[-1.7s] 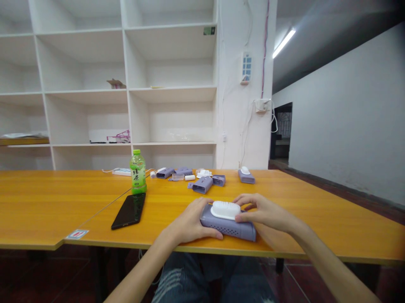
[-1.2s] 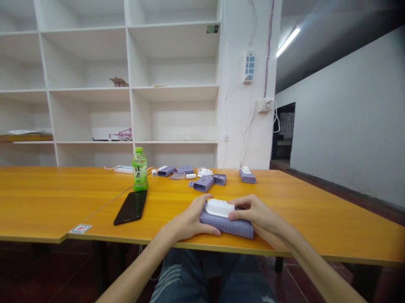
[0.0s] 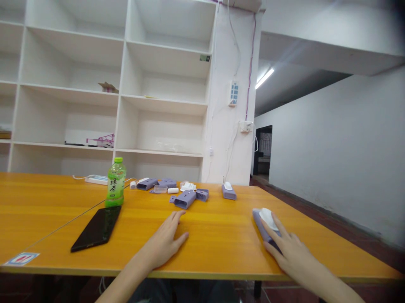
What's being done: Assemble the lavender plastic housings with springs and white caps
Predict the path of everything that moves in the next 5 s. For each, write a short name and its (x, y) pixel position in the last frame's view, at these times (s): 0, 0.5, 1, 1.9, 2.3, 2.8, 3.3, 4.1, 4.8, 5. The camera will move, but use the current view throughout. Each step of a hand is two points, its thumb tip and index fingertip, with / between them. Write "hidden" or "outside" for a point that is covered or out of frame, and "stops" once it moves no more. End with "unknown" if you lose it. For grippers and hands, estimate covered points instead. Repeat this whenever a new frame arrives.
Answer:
lavender housing with white brush cap: (268, 227) (244, 193) stops
open lavender housing: (185, 199) (185, 199) (187, 198) (200, 210) (208, 218) (211, 214) (209, 221) (204, 229) stops
small white roller: (173, 190) (173, 190) (173, 190) (173, 190) (179, 192) (181, 198) (183, 205) (183, 224) (191, 233) (193, 232)
small flat lavender plate: (173, 199) (173, 199) (173, 199) (174, 199) (181, 203) hidden hidden (179, 203) stops
left hand: (186, 234)/(186, 214) (185, 234)/(186, 213) (192, 216)/(192, 199) (174, 199)/(174, 191) (180, 196)/(180, 190) (195, 202)/(193, 194) (183, 213)/(189, 211) (175, 230)/(190, 217) (186, 235)/(195, 230) (189, 234)/(198, 228)
right hand: (266, 238)/(260, 216) (247, 209)/(248, 203) unknown

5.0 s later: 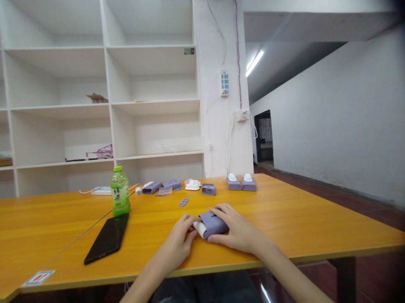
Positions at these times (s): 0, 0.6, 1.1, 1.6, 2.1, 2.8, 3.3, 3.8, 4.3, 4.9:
open lavender housing: (214, 224) (214, 224) (212, 224) (213, 224) (212, 225) (210, 224) (207, 216) (212, 215) (213, 224) (213, 226)
small white roller: (200, 229) (200, 228) (200, 227) (200, 226) (197, 228) (196, 226) (190, 217) (201, 216) (201, 224) (200, 225)
left hand: (196, 231)/(205, 224) (200, 222)/(199, 223) (200, 223)/(197, 219) (205, 223)/(199, 219) (199, 216)/(193, 220) (199, 215)/(194, 223) (204, 215)/(192, 209) (205, 228)/(203, 204) (204, 219)/(203, 217) (205, 224)/(205, 220)
right hand: (210, 243)/(209, 212) (210, 241)/(208, 212) (210, 241)/(208, 211) (211, 241)/(209, 211) (208, 239)/(206, 214) (211, 232)/(206, 217) (215, 230)/(203, 218) (214, 229)/(213, 197) (213, 237)/(206, 211) (212, 239)/(205, 211)

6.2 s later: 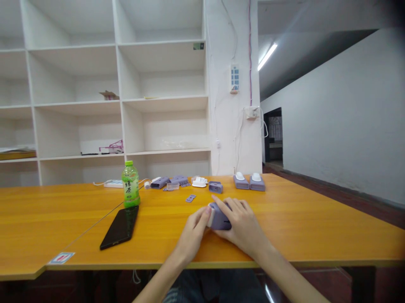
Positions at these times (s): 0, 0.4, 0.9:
open lavender housing: (220, 216) (227, 208) (226, 209)
small white roller: (210, 215) (218, 205) (217, 207)
left hand: (209, 206)/(218, 213) (173, 185)/(177, 199) (176, 190)/(174, 187)
right hand: (220, 224)/(216, 197) (226, 216)/(222, 191) (224, 217)/(221, 194)

